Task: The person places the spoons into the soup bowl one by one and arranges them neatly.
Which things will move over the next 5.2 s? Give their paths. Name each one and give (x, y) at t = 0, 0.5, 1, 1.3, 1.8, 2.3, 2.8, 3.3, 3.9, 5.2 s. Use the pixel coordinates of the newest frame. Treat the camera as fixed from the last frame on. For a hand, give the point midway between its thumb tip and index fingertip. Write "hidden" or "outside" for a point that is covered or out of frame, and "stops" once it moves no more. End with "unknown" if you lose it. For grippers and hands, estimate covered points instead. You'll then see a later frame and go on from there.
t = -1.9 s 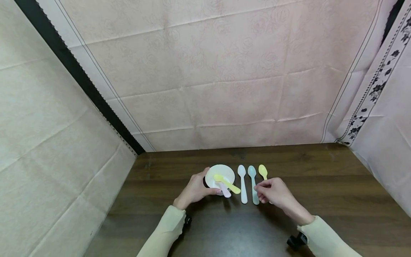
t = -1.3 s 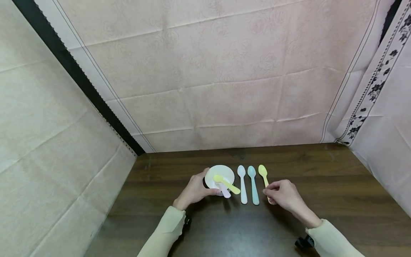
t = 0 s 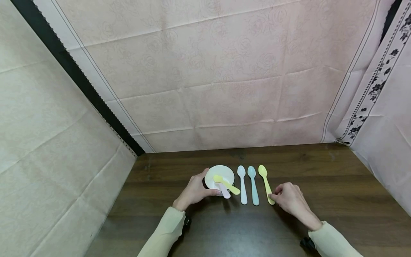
yellow plastic spoon: (266, 183) (266, 183) (266, 184) (266, 184) (265, 183) (264, 183) (264, 183) (264, 182) (262, 181) (248, 176)
right hand: (270, 197) (271, 198) (269, 199) (268, 200) (268, 200) (267, 200) (267, 199) (268, 198) (266, 195) (255, 187)

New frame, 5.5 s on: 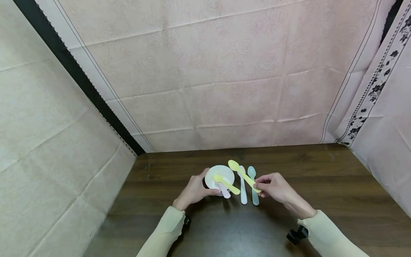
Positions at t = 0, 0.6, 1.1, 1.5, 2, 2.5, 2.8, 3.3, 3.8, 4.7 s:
yellow plastic spoon: (244, 176) (235, 177) (232, 179) (230, 181) (228, 182) stops
right hand: (252, 186) (243, 186) (241, 186) (238, 187) (235, 187) (233, 189) (233, 189) (236, 188) (244, 187) (253, 191)

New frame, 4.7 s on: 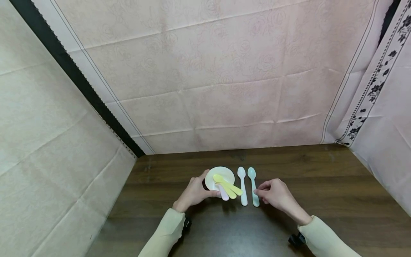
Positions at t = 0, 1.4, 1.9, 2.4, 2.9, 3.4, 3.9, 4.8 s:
right hand: (254, 193) (256, 198) (256, 199) stops

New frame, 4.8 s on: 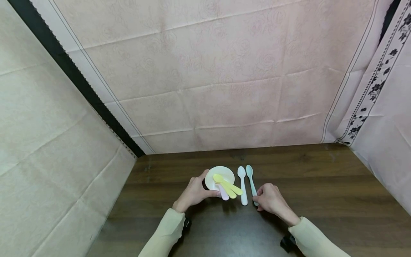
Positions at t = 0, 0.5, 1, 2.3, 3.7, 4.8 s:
light blue plastic spoon: (252, 184) (253, 184) (254, 184) (259, 182) (253, 179) (246, 179)
right hand: (254, 201) (255, 200) (256, 198) (262, 193) (259, 190) (252, 189)

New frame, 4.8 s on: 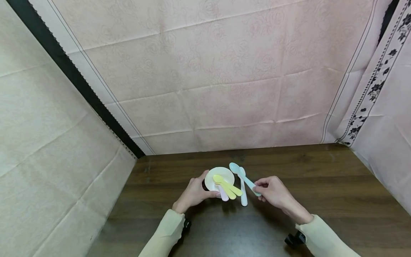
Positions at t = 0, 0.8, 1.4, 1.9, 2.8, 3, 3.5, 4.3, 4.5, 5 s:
light blue plastic spoon: (245, 179) (238, 180) (234, 181) (231, 181) stops
right hand: (251, 190) (246, 189) (241, 188) (238, 187) (238, 185) (240, 183) (248, 186) (246, 194) (246, 195) (246, 201)

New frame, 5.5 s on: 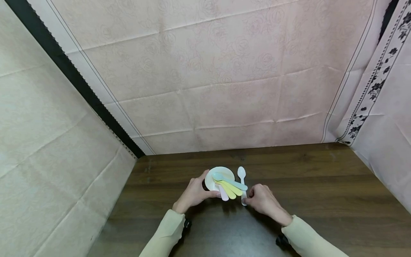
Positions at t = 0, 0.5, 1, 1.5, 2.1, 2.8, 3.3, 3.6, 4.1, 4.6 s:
white plastic spoon: (243, 184) (242, 184) (242, 184) (241, 185) (241, 184) (242, 183) (243, 181) (245, 178) (245, 176) (243, 175)
right hand: (247, 201) (246, 202) (245, 204) (245, 203) (246, 203) (247, 200) (249, 195) (251, 193) (252, 189) (252, 188)

